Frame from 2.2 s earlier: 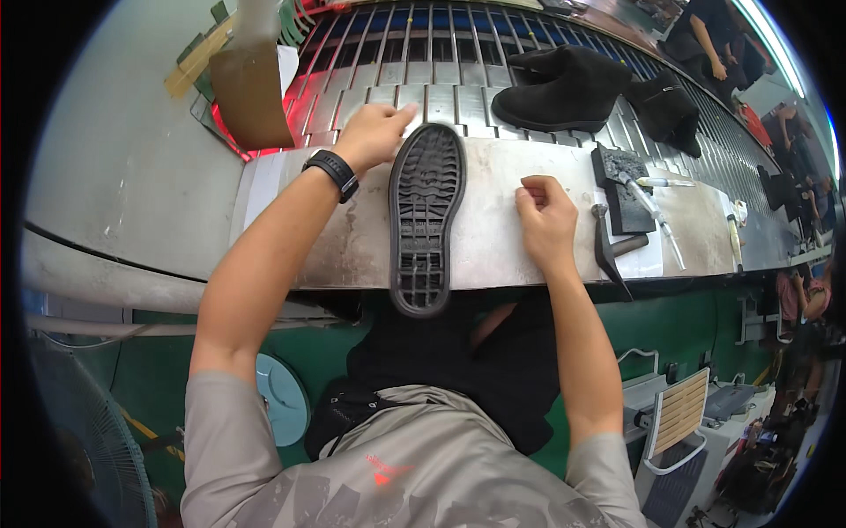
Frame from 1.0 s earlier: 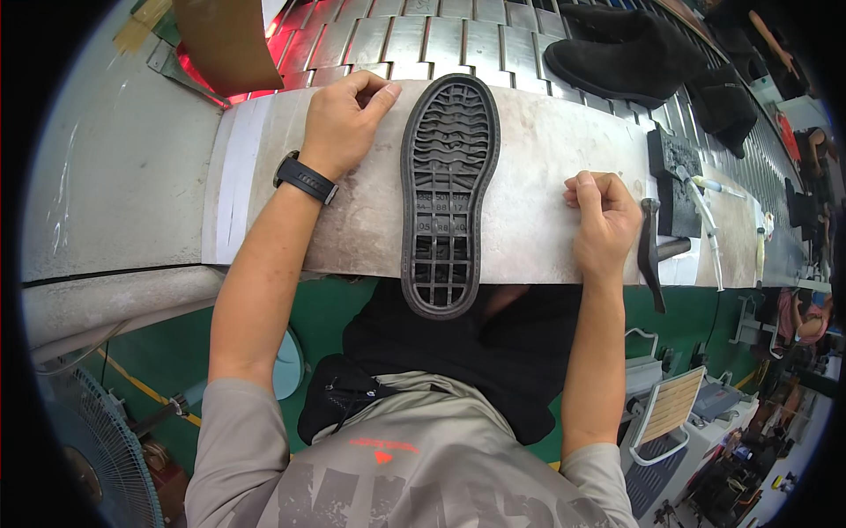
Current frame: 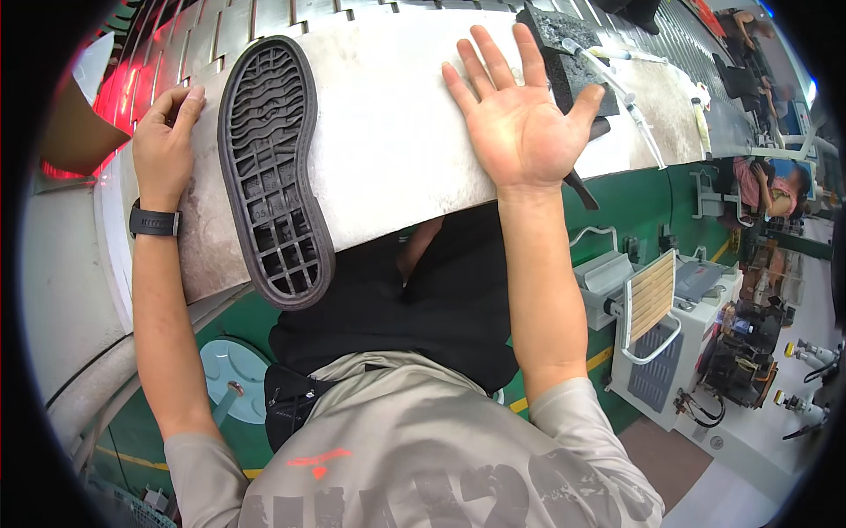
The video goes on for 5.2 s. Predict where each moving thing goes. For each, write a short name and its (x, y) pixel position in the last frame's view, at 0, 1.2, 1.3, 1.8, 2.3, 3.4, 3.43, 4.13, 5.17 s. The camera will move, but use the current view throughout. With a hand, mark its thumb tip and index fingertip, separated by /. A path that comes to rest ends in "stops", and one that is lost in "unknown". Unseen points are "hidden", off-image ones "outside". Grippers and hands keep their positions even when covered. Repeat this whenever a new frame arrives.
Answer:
cobbler's hammer: (582, 185) (582, 185) (582, 185) (553, 132) (477, 130) (532, 92) stops
left hand: (196, 89)/(200, 91) (199, 88)/(201, 89) (201, 88)/(202, 91) (199, 91)/(201, 96) (201, 91)/(202, 99) (209, 21)/(207, 25) (210, 11)/(204, 16) unknown
right hand: (603, 92)/(516, 23) (579, 73)/(496, 45) (540, 64)/(482, 96) (537, 116)/(555, 93) (465, 132)/(487, 92) (403, 108)/(413, 100) (405, 109)/(414, 100) (414, 117)/(418, 110) (454, 33)/(350, 31)

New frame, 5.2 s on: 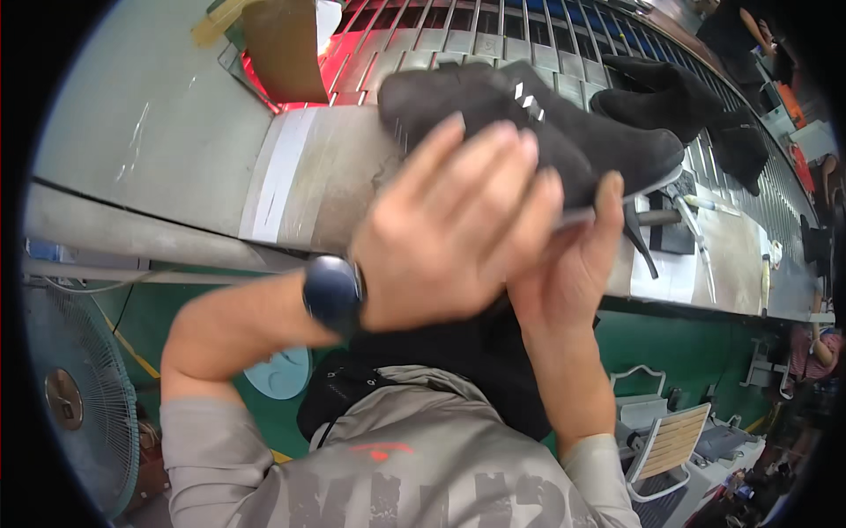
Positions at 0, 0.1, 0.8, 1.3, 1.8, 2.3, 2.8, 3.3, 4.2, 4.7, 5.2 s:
black rubber shoe sole: (455, 198) (455, 198) (455, 198) (455, 198) (455, 198) (455, 198) (455, 198) (444, 192) (404, 321) (394, 316) (415, 298)
black suede zippered boot upper: (529, 139) (498, 231) (455, 302) (433, 299) (650, 342) (544, 396) (542, 406) (549, 357) (537, 354) (535, 357) (516, 364)
left hand: (492, 190)/(535, 156) (487, 397)/(512, 390) (369, 311)/(391, 275) (281, 246)/(319, 220) outside/(689, 485) (552, 384)/(573, 306) (528, 439)/(577, 367) (477, 101)/(473, 83) (378, 226)/(421, 250) (303, 289)/(419, 215) (322, 333)/(443, 199)
right hand: (610, 171)/(553, 140) (604, 271)/(558, 221) (581, 367)/(552, 317) (581, 333)/(539, 291) (574, 359)/(518, 337) (554, 357)/(531, 341) (542, 338)/(517, 332) (557, 351)/(511, 346) (556, 343)/(520, 322) (590, 340)/(517, 317) unknown

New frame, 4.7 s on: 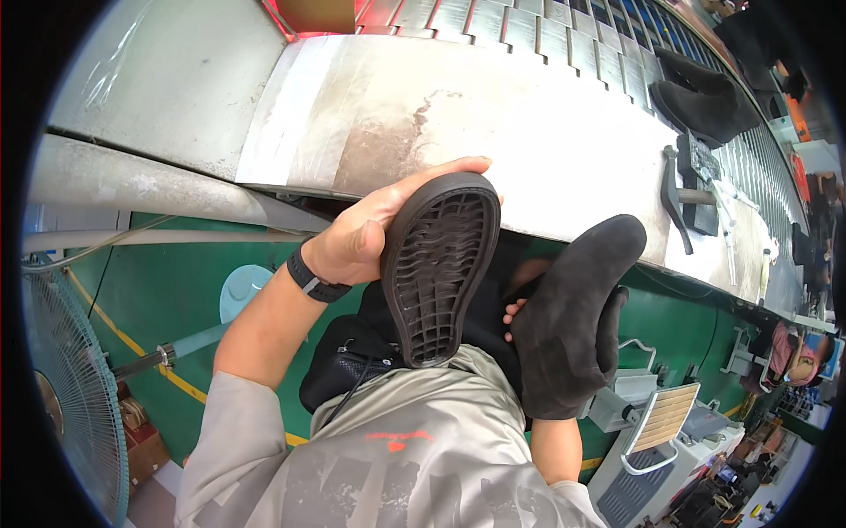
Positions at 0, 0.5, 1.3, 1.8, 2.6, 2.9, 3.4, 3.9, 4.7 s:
black rubber shoe sole: (438, 275) (476, 252) (528, 255) (528, 255) (545, 217) (542, 216) (593, 204) (572, 244) (577, 214)
black suede zippered boot upper: (571, 323) (568, 330) (557, 354) (544, 354) (535, 343) (538, 343) (547, 347) (577, 340) (568, 332)
left hand: (361, 231)/(470, 157) (415, 296)/(512, 141) (495, 388)/(599, 205) (499, 381)/(598, 205) (580, 291)/(589, 188) (580, 277)/(577, 178) (573, 258)/(611, 165) (551, 283)/(569, 207) (537, 250)/(550, 218)

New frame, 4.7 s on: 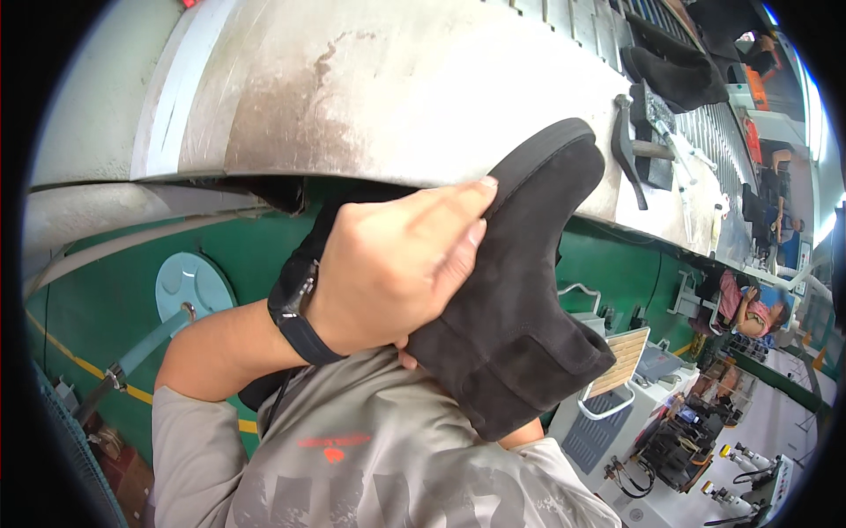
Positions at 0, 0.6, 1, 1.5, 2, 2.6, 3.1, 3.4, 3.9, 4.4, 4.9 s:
black rubber shoe sole: (516, 169) (556, 136) (676, 146) (660, 52) (688, 65) (675, 50) (622, 12) (606, 11) (606, 7) (577, 40) (577, 32)
black suede zippered boot upper: (513, 310) (535, 308) (583, 332) (583, 50) (612, 59) (600, 44) (549, 28) (539, 20) (521, 54) (488, 59) (498, 55)
left hand: (468, 218)/(483, 177) (538, 169)/(503, 143) (609, 294)/(746, 75) (572, 94)/outside (575, 87)/outside (577, 77)/outside (543, 50)/outside (535, 40)/outside (570, 37)/outside (558, 28)/outside (557, 33)/outside
right hand: (443, 278)/(400, 298) (474, 307)/(454, 288) (529, 273)/(552, 218) (527, 142)/(559, 112) (712, 23)/outside unknown

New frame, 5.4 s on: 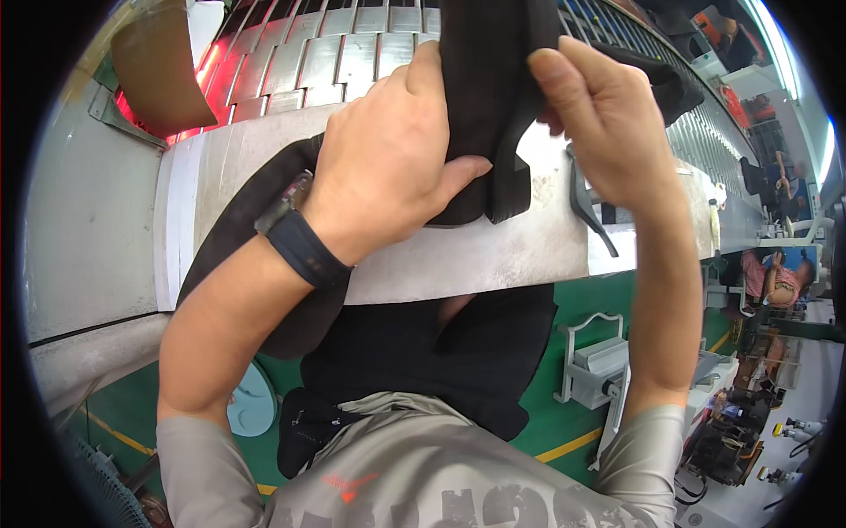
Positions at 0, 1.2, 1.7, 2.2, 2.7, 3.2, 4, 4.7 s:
black rubber shoe sole: (526, 106) (612, 99) (618, 103) (664, 218) (494, 219) (554, 224) (562, 177) (566, 195)
black suede zippered boot upper: (465, 132) (518, 122) (517, 120) (511, 226) (374, 264) (391, 201) (444, 202) (446, 215)
left hand: (469, 153)/(437, 54) (482, 199)/(468, 62) (480, 198)/(472, 58) (471, 266)/(468, 140) (333, 212)/(320, 120) (533, 156)/(465, 73) (534, 158)/(473, 56) (538, 183)/(480, 56)
right hand: (526, 50)/(554, 91) outside/(604, 68) outside/(589, 61) (511, 259)/(608, 102) (535, 343)/(594, 283) (563, 175)/(505, 208) (549, 189)/(523, 193) (609, 102)/(567, 97)

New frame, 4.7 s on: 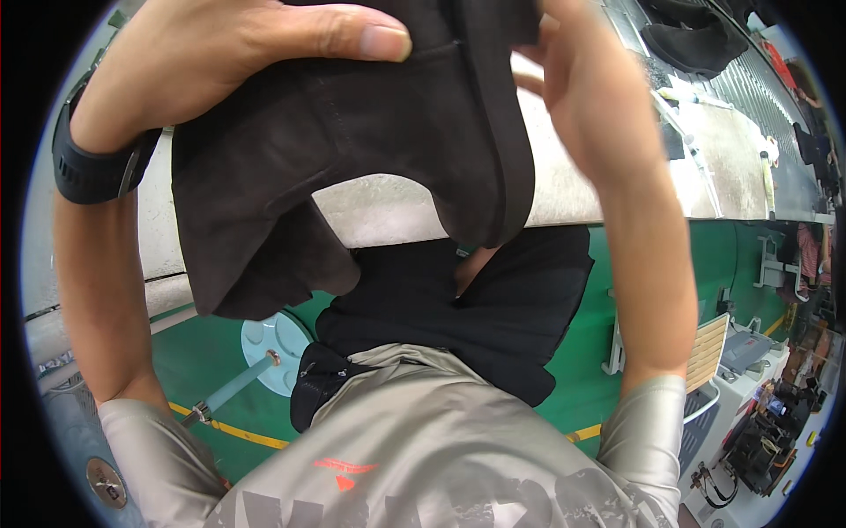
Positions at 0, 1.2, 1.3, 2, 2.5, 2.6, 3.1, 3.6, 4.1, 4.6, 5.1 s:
black rubber shoe sole: (502, 92) (524, 43) (526, 38) (628, 146) (726, 290) (674, 277) (570, 250) (548, 243) (424, 170) (391, 245) (386, 248)
black suede zippered boot upper: (350, 132) (368, 144) (368, 144) (522, 134) (648, 302) (581, 276) (407, 261) (392, 259) (329, 188) (317, 188) (316, 188)
left hand: (424, 73)/outside (412, 96)/outside (415, 98)/outside (447, 270)/(419, 4) (464, 300)/(560, 71) (448, 330)/(503, 145) (448, 379)/(457, 294) (446, 368)/(467, 335) (306, 252)/(318, 214) (370, 290)/(348, 203) (378, 281)/(352, 207)
right hand: outside outside outside (681, 68)/outside (717, 367)/(751, 176) (688, 353)/(697, 178) (613, 413)/(614, 338) (613, 418)/(633, 368) (398, 305)/(358, 260) (430, 244)/(387, 213) (420, 240)/(382, 212)

